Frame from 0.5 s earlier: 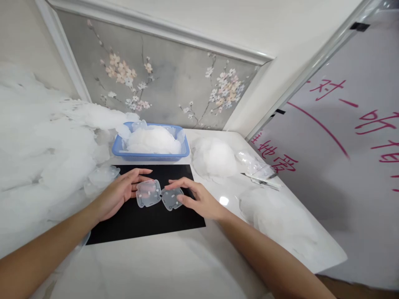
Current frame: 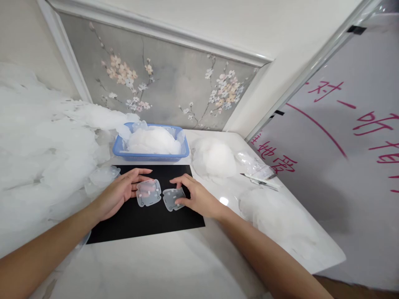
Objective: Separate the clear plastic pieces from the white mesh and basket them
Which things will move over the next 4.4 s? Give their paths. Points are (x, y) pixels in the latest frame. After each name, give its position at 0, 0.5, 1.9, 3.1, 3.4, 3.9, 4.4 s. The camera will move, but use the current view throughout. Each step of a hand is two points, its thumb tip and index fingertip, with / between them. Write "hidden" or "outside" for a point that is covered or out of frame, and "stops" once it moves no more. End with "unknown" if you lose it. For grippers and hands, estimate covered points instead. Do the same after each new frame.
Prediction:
clear plastic piece: (148, 193) (155, 206) hidden hidden hidden hidden hidden
stack of clear plastic pieces: hidden hidden (185, 184) (178, 187) (179, 189) (187, 192) (184, 190)
clear plastic piece: hidden hidden (156, 206) (157, 194) (158, 194) (173, 183) hidden
clear plastic piece: hidden hidden hidden hidden hidden (146, 202) (153, 192)
left hand: (141, 168)/(151, 172) (149, 179)/(165, 180) (155, 201)/(149, 202) (142, 169)/(161, 174) (145, 171)/(161, 176) (151, 197)/(149, 197) (153, 179)/(142, 186)
right hand: (177, 201)/(170, 184) (163, 207)/(168, 206) (183, 185)/(176, 176) (164, 207)/(161, 191) (168, 199)/(165, 199) (183, 176)/(185, 183) (181, 181)/(190, 183)

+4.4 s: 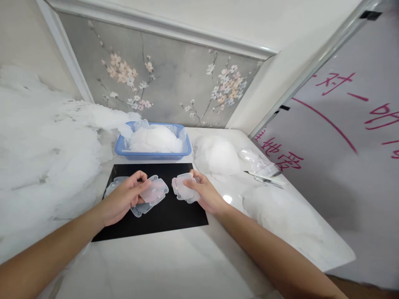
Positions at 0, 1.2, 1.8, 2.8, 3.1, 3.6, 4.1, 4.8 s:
stack of clear plastic pieces: (186, 188) (185, 188) (189, 185) (194, 199) (194, 202) (193, 195) (185, 203) (196, 204)
clear plastic piece: (155, 190) (154, 188) (155, 187) (172, 185) (171, 189) (178, 189) hidden hidden
clear plastic piece: (141, 207) (141, 207) (141, 207) (144, 203) (142, 207) (152, 193) (156, 198) (172, 192)
left hand: (154, 178)/(144, 185) (145, 167)/(157, 173) (144, 167)/(158, 173) (152, 191)/(156, 183) (143, 200)/(144, 199) (155, 180)/(150, 186) (151, 174)/(163, 185) (123, 185)/(127, 176)
right hand: (182, 180)/(192, 181) (191, 164)/(183, 180) (191, 181)/(195, 177) (181, 180)/(184, 184) (180, 185)/(173, 182) (185, 174)/(182, 182) (173, 203)/(170, 202) (179, 185)/(177, 183)

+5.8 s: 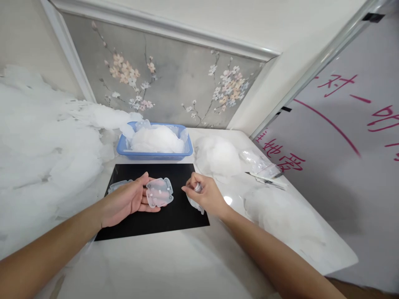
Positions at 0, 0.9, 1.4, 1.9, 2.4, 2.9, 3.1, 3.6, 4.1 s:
stack of clear plastic pieces: (196, 200) (197, 206) (197, 204) (198, 205) (187, 218) (195, 201) (199, 192) (187, 203) (200, 207)
clear plastic piece: (159, 192) (174, 189) (173, 188) (173, 184) (163, 186) (178, 181) hidden hidden hidden
clear plastic piece: (120, 187) (124, 191) (134, 202) (147, 214) (152, 216) (159, 206) (160, 196) (161, 198) (177, 190)
left hand: (154, 171)/(165, 183) (125, 188)/(132, 175) unknown
right hand: (182, 187)/(195, 190) (183, 181)/(181, 184) (182, 182)/(180, 185) (183, 180)/(188, 186) (174, 191)/(178, 194) (186, 179)/(191, 180) (195, 169)/(200, 178) (176, 201)/(166, 196) (184, 184)/(190, 186)

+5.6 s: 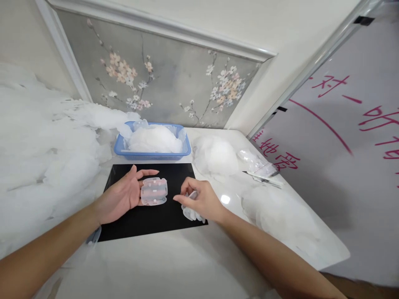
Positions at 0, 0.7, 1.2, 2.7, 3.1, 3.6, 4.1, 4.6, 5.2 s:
stack of clear plastic pieces: (193, 210) (192, 209) (192, 208) (193, 212) (192, 213) (190, 220) (194, 215) stops
clear plastic piece: (154, 191) (158, 193) (168, 192) (164, 193) (163, 197) (159, 207) (163, 203) stops
left hand: (138, 163)/(158, 172) (152, 181)/(163, 177) (159, 201)/(171, 187) (158, 187)/(149, 194) (161, 190)/(157, 194) (164, 198)/(155, 203) (161, 191)/(154, 203) (164, 192)/(158, 200) (140, 166)/(133, 195)
right hand: (174, 196)/(184, 197) (170, 201)/(164, 204) (177, 185)/(176, 187) (174, 192)/(179, 194) (172, 195)/(177, 196) (169, 203)/(174, 202) (173, 196)/(180, 197) stops

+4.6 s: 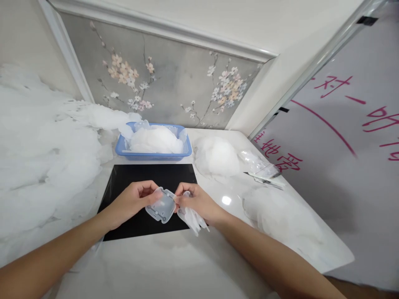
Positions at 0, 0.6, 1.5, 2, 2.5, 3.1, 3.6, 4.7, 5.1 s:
clear plastic piece: hidden hidden hidden hidden hidden hidden (162, 155) (189, 174) (189, 174)
bunch of clear plastic pieces: hidden hidden hidden (50, 273) (73, 254) (89, 242) (118, 217) (115, 205) (115, 205)
left hand: (164, 193)/(158, 200) (141, 166)/(134, 195) (136, 172)/(134, 194) (122, 172)/(122, 182) unknown
right hand: (171, 200)/(178, 200) (172, 199)/(180, 199) (160, 120)/(157, 126) (181, 125)/(178, 126) (177, 141)/(174, 145) (184, 144)/(177, 148) (169, 150)/(170, 154) outside unknown

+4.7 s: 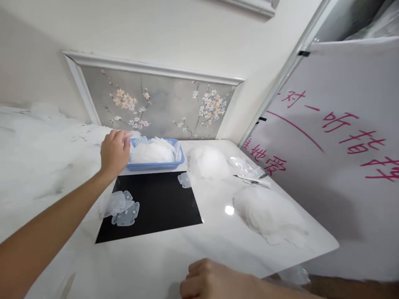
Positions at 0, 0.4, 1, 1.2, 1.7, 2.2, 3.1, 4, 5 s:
clear plastic piece: (185, 179) (185, 179) (185, 179) (182, 178) (170, 193) (166, 194) (159, 195) (163, 196) (178, 189)
bunch of clear plastic pieces: (122, 208) (122, 208) (123, 214) (124, 213) (137, 214) (129, 217) (131, 218) (134, 216) (143, 205)
left hand: (133, 142)/(135, 140) (142, 148)/(145, 152) (126, 209)/(125, 203) (126, 208)/(129, 203) (148, 204)/(149, 200) (156, 194)/(153, 202) (156, 195)/(146, 207) (155, 196)/(150, 203) (152, 191)/(150, 178)

